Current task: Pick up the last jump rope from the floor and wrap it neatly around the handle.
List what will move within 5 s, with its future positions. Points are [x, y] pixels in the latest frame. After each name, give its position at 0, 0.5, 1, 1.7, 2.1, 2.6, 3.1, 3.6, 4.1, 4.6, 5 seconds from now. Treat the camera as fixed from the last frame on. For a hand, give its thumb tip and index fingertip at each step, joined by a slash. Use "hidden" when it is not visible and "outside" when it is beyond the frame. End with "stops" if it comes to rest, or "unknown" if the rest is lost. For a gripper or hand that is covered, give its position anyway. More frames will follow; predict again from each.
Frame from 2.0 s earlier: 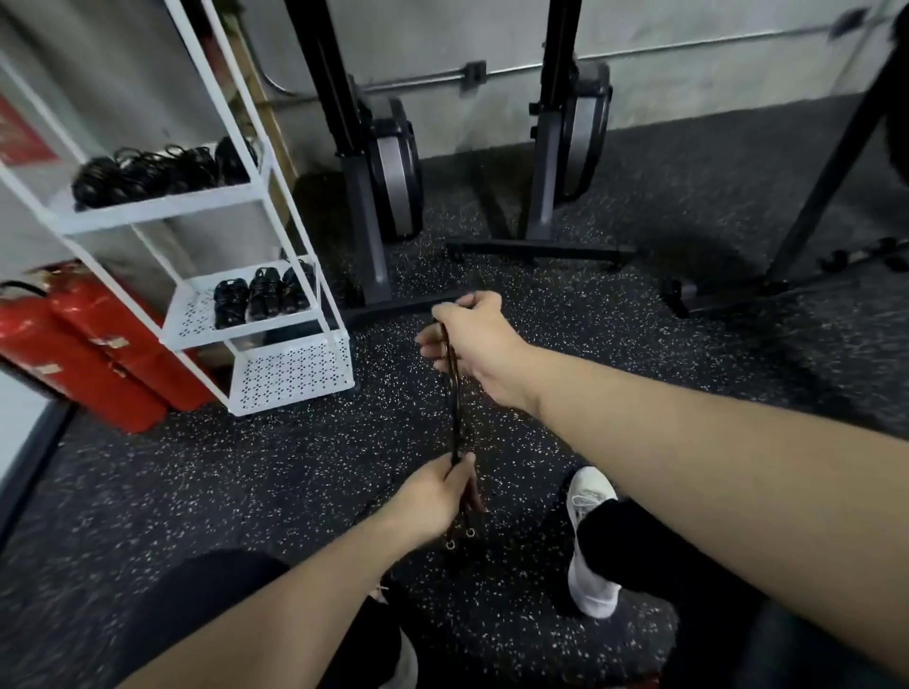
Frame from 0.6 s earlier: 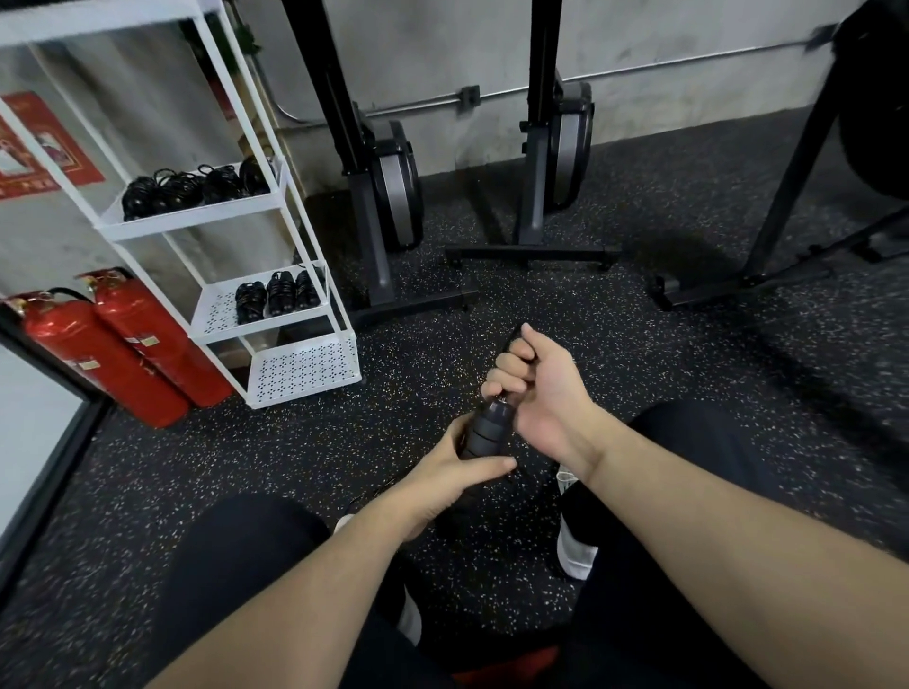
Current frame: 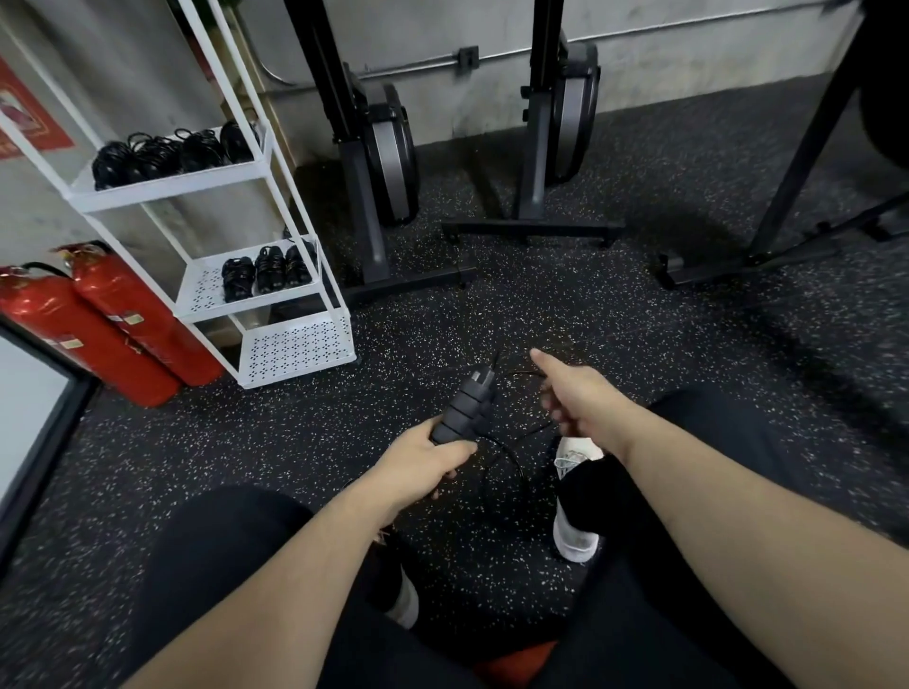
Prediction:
black jump rope with foam handles: [460, 415] [454, 428] [401, 381] [400, 394] [388, 378] [407, 382] [445, 402] [485, 478] [452, 480] [436, 427] [419, 407]
left hand: [474, 445]/[471, 439] [463, 462]/[466, 445] [397, 374]/[417, 379] [428, 404]/[424, 399] [409, 393]/[407, 391] [414, 400]/[439, 408] [441, 440]/[461, 440] [452, 514]/[461, 468] [443, 506]/[430, 436] [444, 448]/[444, 435] [429, 427]/[428, 421]
right hand: [533, 351]/[535, 389] [503, 347]/[491, 392] [497, 364]/[482, 373] [439, 434]/[419, 409] [449, 421]/[460, 447] [470, 423]/[491, 446] [476, 418]/[522, 432] [476, 445]/[525, 434] [435, 439]/[469, 457] [441, 446]/[469, 474] [450, 428]/[453, 461]

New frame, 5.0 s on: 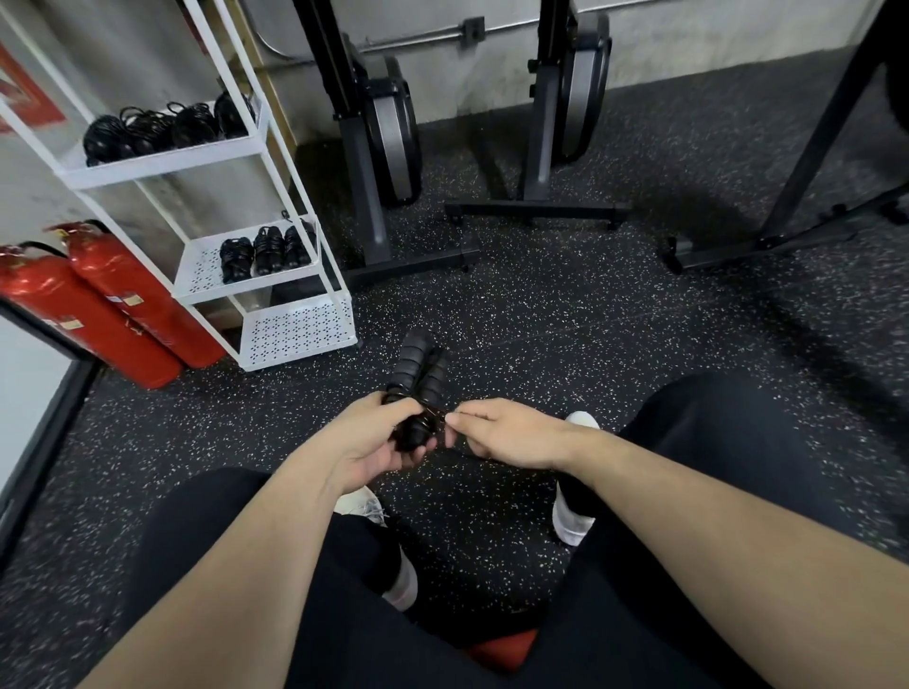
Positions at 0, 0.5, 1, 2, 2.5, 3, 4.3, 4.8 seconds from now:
black jump rope with foam handles: [416, 391] [414, 362] [403, 349] [464, 478] [452, 468] [435, 415] [369, 349] [456, 433]
left hand: [426, 411]/[426, 405] [407, 393]/[424, 388] [380, 377]/[397, 377] [433, 471]/[451, 456] [438, 467]/[438, 437] [432, 429]/[440, 395] [351, 370]/[389, 366] [420, 430]/[451, 416]
right hand: [447, 413]/[450, 445] [457, 397]/[485, 429] [463, 404]/[490, 431] [465, 424]/[495, 422] [450, 410]/[480, 421] [460, 393]/[475, 429] [464, 391]/[476, 421] [480, 401]/[496, 408]

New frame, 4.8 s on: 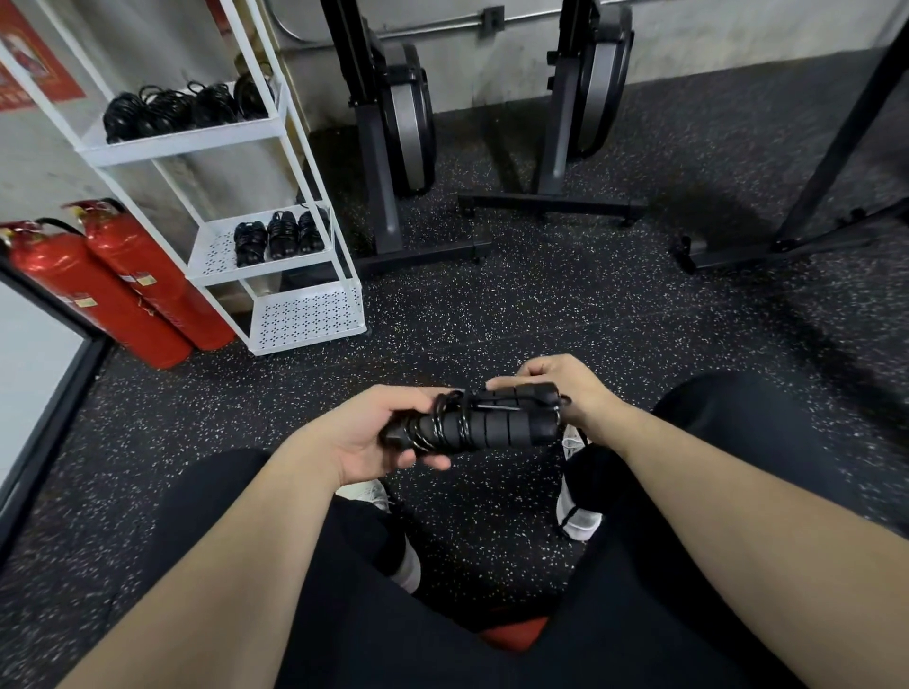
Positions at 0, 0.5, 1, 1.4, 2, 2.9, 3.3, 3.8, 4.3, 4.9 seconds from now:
black jump rope with foam handles: [472, 422] [478, 466] [464, 426] [452, 374] [460, 388] [408, 380] [419, 395] [448, 437] [461, 471] [447, 424]
left hand: [437, 416]/[467, 405] [448, 460]/[475, 434] [446, 434]/[468, 383] [438, 393]/[447, 347] [453, 350]/[455, 353] [407, 328]/[444, 372] [425, 342]/[461, 397] [483, 389]/[486, 427] [507, 452]/[504, 427] [471, 380]/[454, 377]
right hand: [495, 391]/[511, 399] [477, 392]/[513, 398] [476, 376]/[504, 391] [489, 353]/[493, 375] [477, 366]/[475, 363] [489, 374]/[474, 391] [488, 365]/[518, 390] [493, 382]/[524, 395] [472, 392]/[499, 401] [473, 370]/[469, 395]

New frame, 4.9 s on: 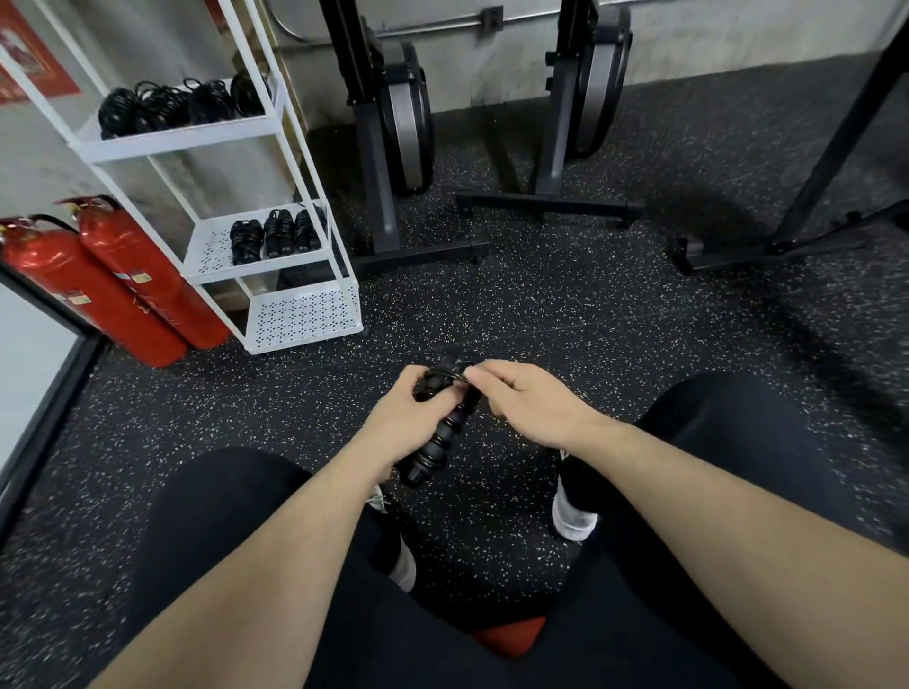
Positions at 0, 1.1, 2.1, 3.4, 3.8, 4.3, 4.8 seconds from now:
black jump rope with foam handles: [442, 423] [388, 381] [441, 425] [454, 442] [443, 418] [435, 407] [413, 403]
left hand: [466, 380]/[449, 376] [381, 332]/[412, 359] [458, 359]/[488, 430] [461, 392]/[469, 389] [433, 366]/[441, 366] [415, 338]/[461, 382] [413, 350]/[446, 372]
right hand: [468, 370]/[464, 395] [493, 361]/[482, 386] [487, 380]/[499, 403] [473, 383]/[479, 388] [474, 371]/[480, 376] [471, 377]/[465, 380] [470, 382]/[471, 379]

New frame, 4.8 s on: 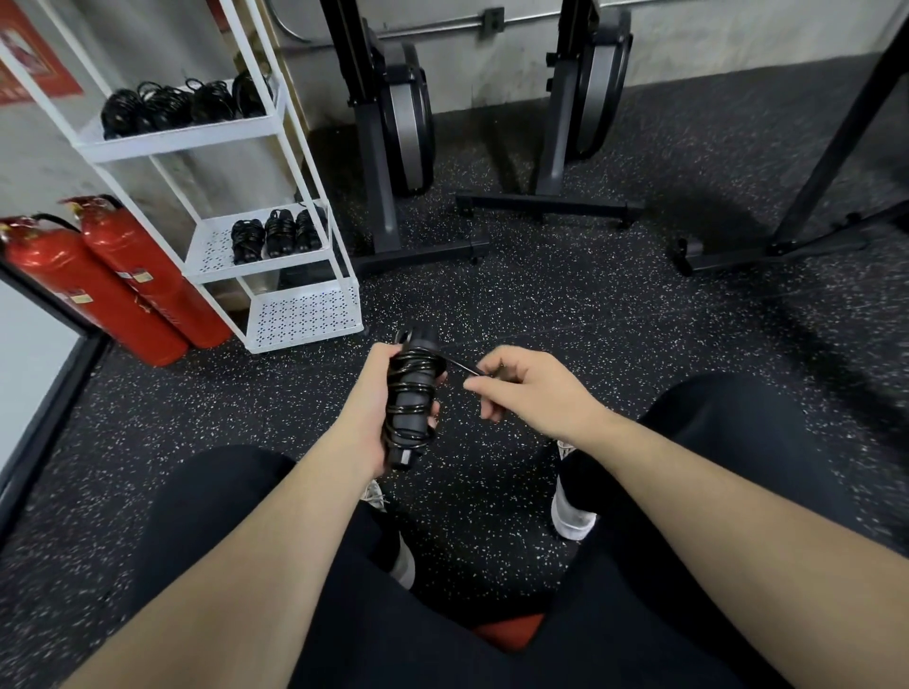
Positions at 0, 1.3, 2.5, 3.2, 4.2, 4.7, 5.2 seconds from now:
black jump rope with foam handles: [412, 401] [438, 425] [451, 412] [453, 423] [464, 443] [450, 435] [470, 433]
left hand: [413, 349]/[445, 371] [455, 365]/[506, 383] [455, 362]/[472, 357] [462, 375]/[475, 362] [498, 391]/[489, 381] [472, 379]/[456, 377] [503, 393]/[481, 374]
right hand: [468, 381]/[469, 377] [480, 401]/[473, 406] [527, 354]/[532, 323] [489, 343]/[485, 352] [470, 352]/[467, 359] [474, 344]/[467, 357] [509, 303]/[510, 319]

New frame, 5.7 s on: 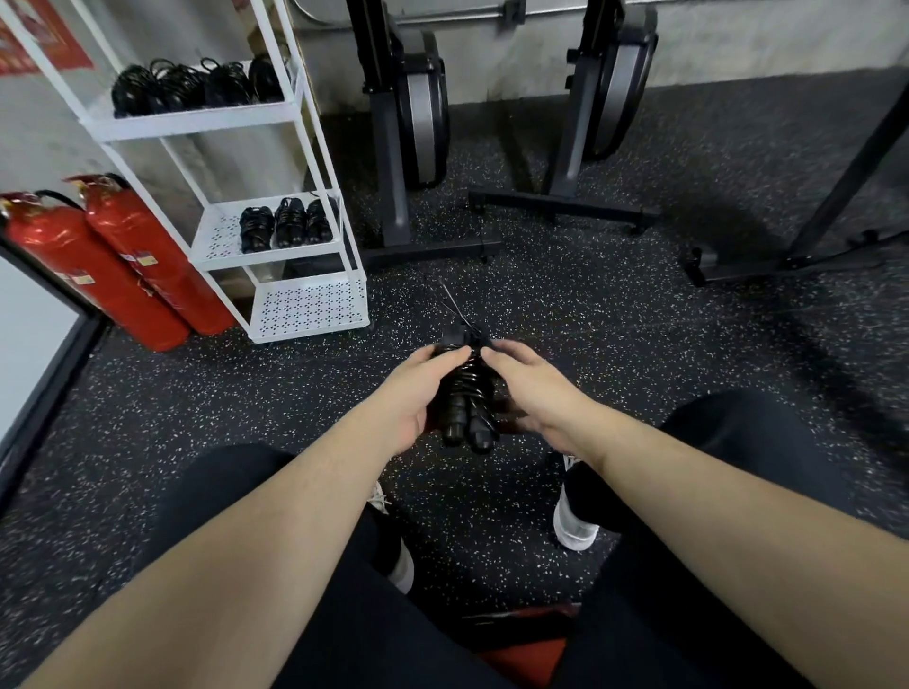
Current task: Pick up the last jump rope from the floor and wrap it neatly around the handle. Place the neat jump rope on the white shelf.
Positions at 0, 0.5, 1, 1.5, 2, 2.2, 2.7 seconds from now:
black jump rope with foam handles: [466, 389] [400, 311] [299, 238] [240, 212] [224, 221] stops
left hand: [472, 351]/[469, 349] [399, 277]/[406, 293] [310, 236]/[301, 232] [246, 233]/[243, 215] [226, 226]/[207, 216] [214, 223]/[203, 213] [211, 232]/[207, 228]
right hand: [484, 348]/[481, 339] [406, 282]/[408, 269] [303, 220]/[305, 212] [254, 199]/[254, 189] [259, 250]/[244, 236] stops

